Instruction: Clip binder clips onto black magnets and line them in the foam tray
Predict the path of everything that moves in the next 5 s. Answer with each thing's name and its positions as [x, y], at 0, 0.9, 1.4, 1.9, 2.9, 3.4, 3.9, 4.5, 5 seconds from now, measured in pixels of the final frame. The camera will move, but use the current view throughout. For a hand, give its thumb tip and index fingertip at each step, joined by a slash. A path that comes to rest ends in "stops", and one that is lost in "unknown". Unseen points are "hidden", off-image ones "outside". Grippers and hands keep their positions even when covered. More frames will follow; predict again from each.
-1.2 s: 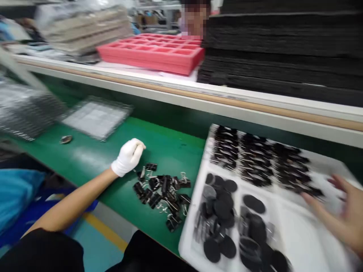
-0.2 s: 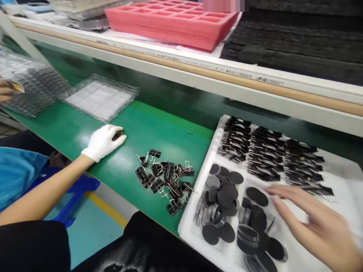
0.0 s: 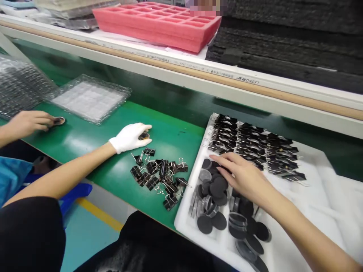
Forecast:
round metal-rimmed part: [144, 136] [155, 129] [158, 128] [159, 128] [156, 130] [161, 129] [165, 128] [168, 129] [170, 131]
black magnet disc: hidden [166, 130] [168, 130] [168, 130] [167, 132] [170, 134] [174, 134] stops
black binder clip: [182, 168] [182, 168] [186, 165] [181, 149] [181, 136] stops
black binder clip: hidden [170, 167] [170, 167] [167, 152] [172, 158] stops
left hand: [150, 140]/[151, 128] [170, 137]/[171, 126] [171, 136]/[169, 127] [171, 135]/[169, 128] [169, 138]/[167, 130] [172, 140]/[173, 132] [174, 139]/[176, 133] [178, 141]/[180, 130] [177, 141]/[179, 130]
right hand: [221, 166]/[210, 161] [167, 131]/[173, 130] [188, 163]/[186, 164] [183, 150]/[180, 153] [183, 112]/[186, 114] [190, 113]/[189, 117] [192, 114]/[191, 118] stops

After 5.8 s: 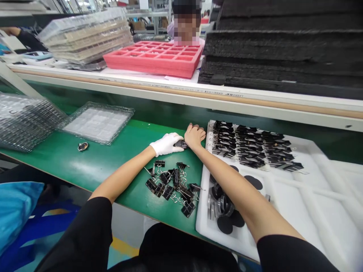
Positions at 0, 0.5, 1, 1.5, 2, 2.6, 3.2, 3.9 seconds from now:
round metal-rimmed part: [179, 144] [169, 141] [172, 141] [172, 140] [172, 144] [177, 148] [173, 139] [183, 140]
black magnet disc: [179, 143] [169, 140] [172, 141] [172, 140] [172, 143] [177, 147] [173, 138] [183, 139]
black binder clip: [184, 144] [172, 138] [169, 139] [166, 139] [167, 142] [172, 148] [169, 139] [178, 138]
black binder clip: [181, 165] [179, 165] [183, 148] [182, 147] [182, 148] [183, 149] [177, 138] [190, 139]
left hand: [182, 150]/[183, 141] [175, 148]/[171, 132] [172, 149]/[176, 135] [170, 146]/[169, 136] [170, 148]/[169, 141] [177, 153]/[174, 144] [170, 134]/[170, 139] [167, 130]/[172, 138]
right hand: [191, 124]/[192, 127] [180, 163]/[185, 163] [181, 142]/[181, 144] [178, 130]/[180, 135] [181, 126]/[183, 127] [187, 125]/[188, 128] [176, 134]/[176, 136] [189, 142]/[188, 141]

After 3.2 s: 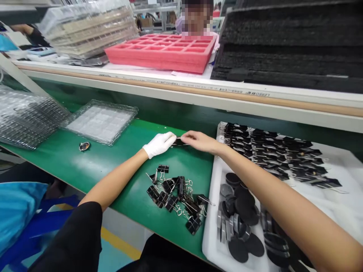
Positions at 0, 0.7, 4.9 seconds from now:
round metal-rimmed part: [178, 142] [190, 144] hidden
round metal-rimmed part: [85, 146] [85, 146] [176, 146]
black magnet disc: [178, 141] [190, 143] hidden
black binder clip: [174, 142] [184, 142] hidden
black binder clip: [183, 141] [198, 143] hidden
left hand: [175, 137]/[175, 142] [172, 133]/[177, 141] [183, 153]/[175, 144]
right hand: [181, 137]/[181, 139] [197, 147]/[196, 146] unknown

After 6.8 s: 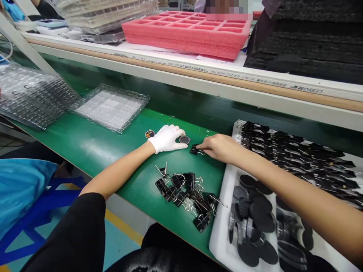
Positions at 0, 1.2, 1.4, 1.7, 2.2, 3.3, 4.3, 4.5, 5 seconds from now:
black binder clip: [195, 150] [194, 149] [194, 149] [193, 147] [190, 138] [178, 139] [184, 140] [185, 140] [181, 138]
black binder clip: hidden [182, 179] [182, 179] [182, 179] [186, 171] [194, 145] [194, 144] [194, 143] [194, 139]
left hand: [185, 145]/[184, 136] [189, 152]/[186, 142] [190, 152]/[187, 142] [190, 150]/[186, 141] [188, 148]/[189, 134] [185, 147]/[181, 136] [191, 149]/[189, 137] [192, 149]/[189, 137] [183, 123]/[178, 141]
right hand: [203, 149]/[193, 149] [199, 127]/[200, 128] [199, 127]/[200, 128] [199, 124]/[199, 126] [186, 171]/[185, 173] [197, 122]/[198, 124] [203, 126]/[203, 126] [201, 125]/[202, 126] [190, 144]/[191, 141]

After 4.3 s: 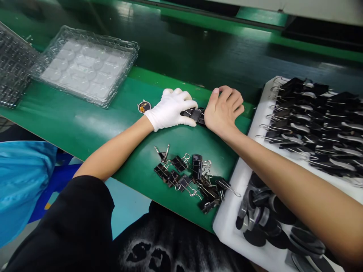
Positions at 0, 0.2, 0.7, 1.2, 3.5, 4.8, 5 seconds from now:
round metal-rimmed part: [145, 107] [145, 107] [145, 107] [145, 107] [177, 115] [186, 124] [185, 124]
black binder clip: [202, 117] [202, 116] [204, 112] [210, 118] hidden hidden hidden
left hand: [198, 125]/[195, 108] [198, 125]/[195, 108] [188, 86]/[180, 115] [187, 99]/[182, 116] [180, 120]/[180, 104] [187, 128]/[179, 119] [188, 128]/[182, 112]
right hand: [217, 90]/[216, 90] [215, 88]/[215, 90] [197, 120]/[199, 115] [209, 124]/[206, 121] [348, 201]/[329, 184] [190, 117]/[195, 115] [190, 120]/[198, 120]

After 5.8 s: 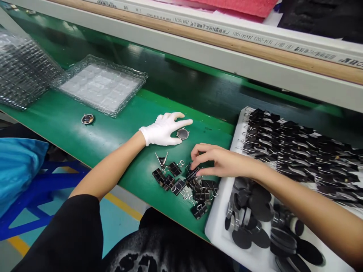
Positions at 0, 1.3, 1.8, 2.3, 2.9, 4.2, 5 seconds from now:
round metal-rimmed part: [183, 134] [185, 140] [187, 140] [190, 139] [178, 131] [185, 139] [188, 135]
black magnet disc: [183, 134] [185, 139] [187, 139] [190, 138] [178, 130] [185, 138] [188, 134]
black binder clip: [192, 173] [197, 139] [198, 138] [197, 138] [179, 128] [177, 138] [179, 132]
black binder clip: hidden [193, 169] [193, 169] [193, 169] [193, 169] [194, 141] [194, 137]
left hand: [180, 140]/[190, 125] [186, 145]/[180, 135] [189, 146]/[183, 135] [193, 145]/[185, 135] [185, 135]/[175, 121] [181, 143]/[179, 135] [187, 136]/[185, 128]
right hand: [194, 178]/[191, 173] [195, 108]/[195, 108] [202, 108]/[199, 111] [204, 108]/[199, 112] [191, 156]/[204, 161] [199, 108]/[196, 115] [203, 103]/[196, 113]

